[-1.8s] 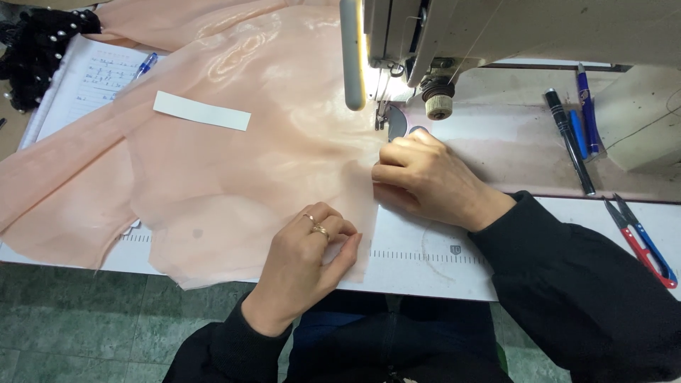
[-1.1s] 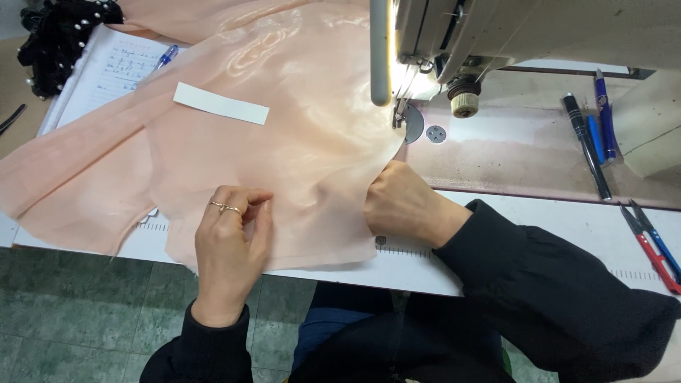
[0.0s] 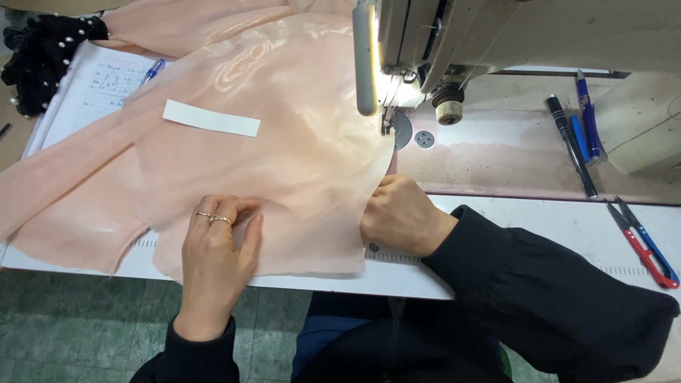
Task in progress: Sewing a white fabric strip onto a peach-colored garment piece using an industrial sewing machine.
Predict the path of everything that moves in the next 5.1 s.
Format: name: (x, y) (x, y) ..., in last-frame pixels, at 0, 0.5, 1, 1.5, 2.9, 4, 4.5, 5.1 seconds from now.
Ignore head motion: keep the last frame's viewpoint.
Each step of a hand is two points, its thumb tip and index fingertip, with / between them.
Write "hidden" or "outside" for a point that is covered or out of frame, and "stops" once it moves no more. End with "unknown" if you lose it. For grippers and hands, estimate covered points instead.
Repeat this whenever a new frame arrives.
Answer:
left hand: (258, 219)/(256, 211) (338, 160)/(341, 149) (366, 151)/(374, 148) (352, 147)/(372, 143) (362, 150)/(371, 156) (359, 148)/(364, 159) (360, 135)/(376, 146) (364, 136)/(377, 145)
right hand: (360, 202)/(378, 222) (378, 215)/(378, 226) (379, 214)/(379, 226) (375, 215)/(376, 226) (373, 218)/(372, 228) (374, 217)/(373, 227) (371, 217)/(370, 227) (363, 209)/(364, 221)

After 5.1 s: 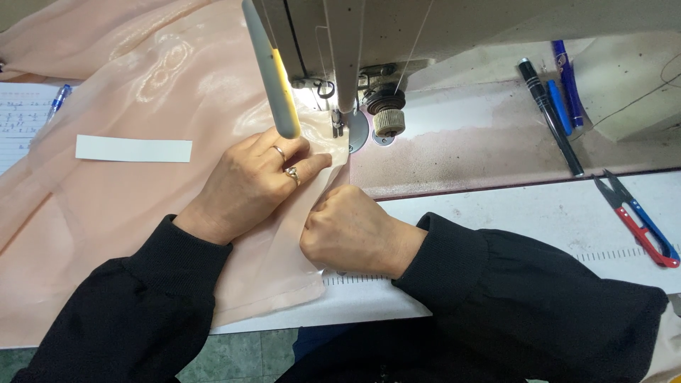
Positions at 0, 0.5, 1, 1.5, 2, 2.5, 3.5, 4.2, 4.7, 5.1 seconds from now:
white strip: (134, 149) (134, 149) (134, 149) (134, 149) (134, 149) (134, 149) (135, 147) (294, 169) (315, 173) (321, 173)
left hand: (304, 149)/(321, 159) (307, 150)/(324, 158) (307, 150)/(324, 159) (306, 155)/(329, 158) (300, 151)/(323, 161) (313, 162)/(322, 162) (198, 143)/(144, 152) (311, 171)/(317, 164) (336, 204)/(342, 186) (341, 217)/(348, 187)
right hand: (324, 225)/(326, 240) (325, 223)/(327, 237) (333, 223)/(339, 236) (383, 159)/(356, 154) (377, 163)/(347, 156) stops

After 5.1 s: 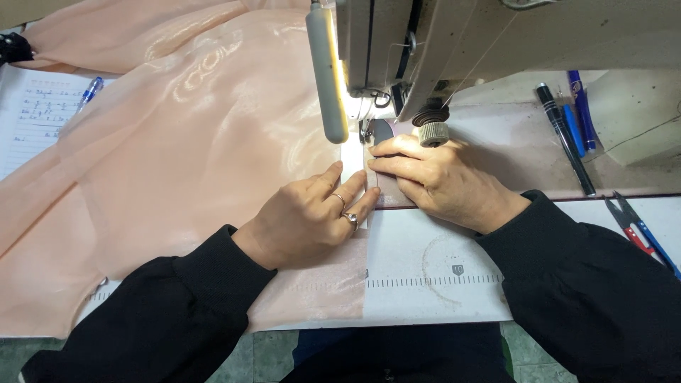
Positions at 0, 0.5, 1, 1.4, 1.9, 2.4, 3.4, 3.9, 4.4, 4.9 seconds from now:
white strip: (354, 178) (353, 180) (354, 174) (356, 173) (354, 165) (357, 165) (327, 179) (213, 139) stops
left hand: (370, 222)/(376, 193) (350, 180)/(350, 189) (355, 164)/(345, 182) (358, 165)/(348, 179) (358, 157)/(336, 182) (360, 158)/(337, 181) (307, 181)/(317, 187) (346, 267)/(337, 248) (335, 252)/(335, 252) (330, 251)/(333, 253)
right hand: (404, 171)/(372, 163) (400, 172)/(371, 162) (402, 171)/(371, 162) (401, 165)/(370, 159) (403, 155)/(371, 149) (400, 154)/(371, 149) (403, 160)/(379, 161) (404, 178)/(388, 177) (400, 184)/(377, 183) (371, 190)/(375, 194)

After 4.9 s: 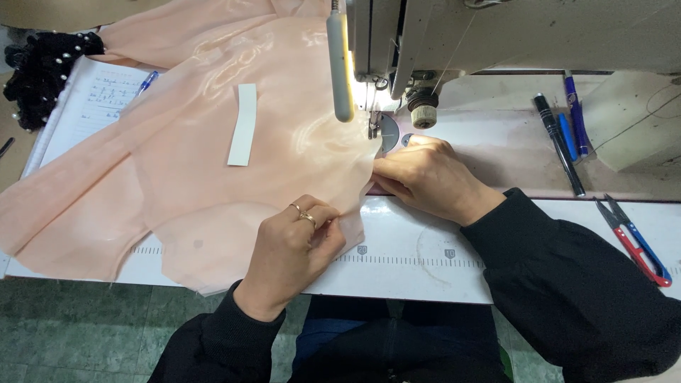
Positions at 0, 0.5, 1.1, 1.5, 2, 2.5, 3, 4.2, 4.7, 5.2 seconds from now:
left hand: (335, 220)/(337, 222) (329, 221)/(334, 222) (330, 220)/(335, 221) (329, 221)/(334, 222) (339, 223)/(341, 222) (328, 171)/(328, 163) (341, 157)/(348, 150) (343, 163)/(357, 159) (347, 173)/(356, 159) (351, 178)/(343, 180)
right hand: (375, 174)/(378, 178) (363, 179)/(374, 178) (377, 165)/(385, 170) (372, 172)/(386, 175) (369, 170)/(377, 176) (374, 182)/(381, 196) (362, 174)/(375, 187) (372, 177)/(380, 186) (368, 176)/(378, 185) (364, 175)/(379, 186)

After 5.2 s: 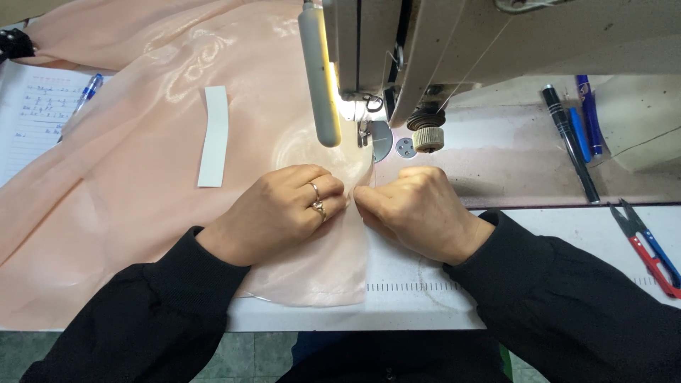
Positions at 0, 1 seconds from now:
peach sheer garment: (208, 166) (208, 181)
left hand: (341, 203)/(332, 204) (333, 220)/(336, 214)
right hand: (355, 197)/(373, 208) (370, 204)/(372, 205)

